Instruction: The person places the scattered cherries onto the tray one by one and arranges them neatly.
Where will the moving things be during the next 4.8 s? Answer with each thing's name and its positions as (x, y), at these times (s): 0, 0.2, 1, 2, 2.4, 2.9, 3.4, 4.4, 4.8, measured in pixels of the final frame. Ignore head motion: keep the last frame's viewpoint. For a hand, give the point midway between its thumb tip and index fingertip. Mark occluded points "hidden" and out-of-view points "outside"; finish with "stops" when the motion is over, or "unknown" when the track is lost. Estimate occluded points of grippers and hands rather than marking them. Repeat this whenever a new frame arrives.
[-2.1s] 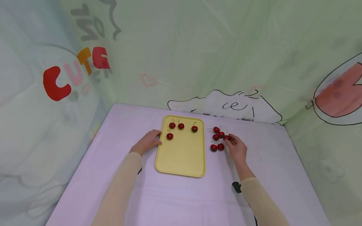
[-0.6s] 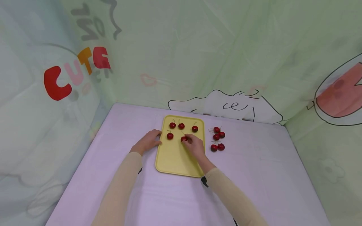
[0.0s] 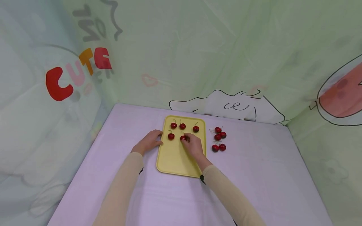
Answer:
red cherry: (222, 148) (222, 148) (222, 148) (222, 148) (222, 148) (222, 147) (222, 146) (222, 138) (210, 136)
right hand: (191, 137) (191, 136) (198, 134) (233, 140) (237, 145) (232, 145) (230, 145) (231, 138) (218, 135)

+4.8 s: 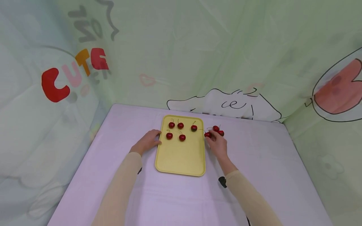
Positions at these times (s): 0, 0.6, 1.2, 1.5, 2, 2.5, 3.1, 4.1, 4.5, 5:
red cherry: (208, 134) (197, 134) (194, 137) stops
right hand: (216, 134) (204, 134) (201, 135) (201, 136) (200, 136) (201, 135) (210, 135) (227, 142) (225, 144) (222, 143)

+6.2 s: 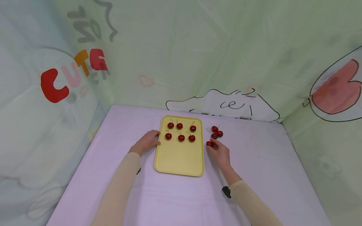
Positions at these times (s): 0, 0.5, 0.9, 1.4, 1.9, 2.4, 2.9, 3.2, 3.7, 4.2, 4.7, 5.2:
red cherry: (209, 144) (193, 143) (178, 146) (169, 148) stops
right hand: (217, 142) (201, 143) (186, 145) (176, 147) (174, 148) (173, 147) (174, 146) (181, 146) (194, 144) (209, 144) (224, 143) (229, 138)

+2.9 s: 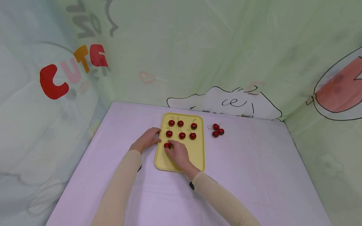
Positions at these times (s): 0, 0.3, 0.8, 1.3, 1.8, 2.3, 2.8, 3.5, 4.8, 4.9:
red cherry: (221, 131) (221, 131) (221, 131) (221, 131) (221, 131) (221, 131) (221, 131) (221, 131) (204, 135) (202, 137)
right hand: (175, 144) (181, 144) (195, 142) (210, 142) (225, 141) (230, 136) (232, 131) (230, 129) (213, 135) (211, 136)

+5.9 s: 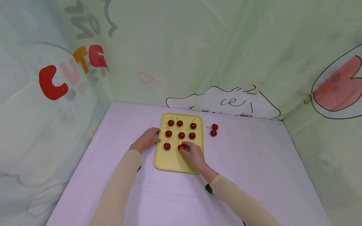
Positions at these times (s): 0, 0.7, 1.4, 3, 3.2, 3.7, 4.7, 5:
red cherry: (213, 133) (213, 133) (213, 133) (213, 132) (214, 133) (213, 132) (201, 139) (197, 142)
right hand: (189, 146) (188, 145) (200, 136) (224, 130) (223, 131) (222, 131) (209, 138) (205, 141)

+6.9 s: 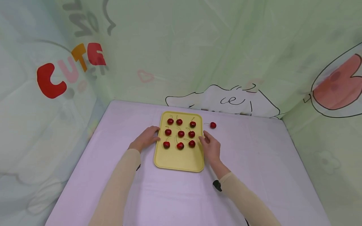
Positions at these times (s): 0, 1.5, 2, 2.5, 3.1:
red cherry: (213, 125) (213, 125) (213, 125) (213, 125) (203, 127)
right hand: (210, 134) (223, 123) (221, 123) (221, 124) (211, 126)

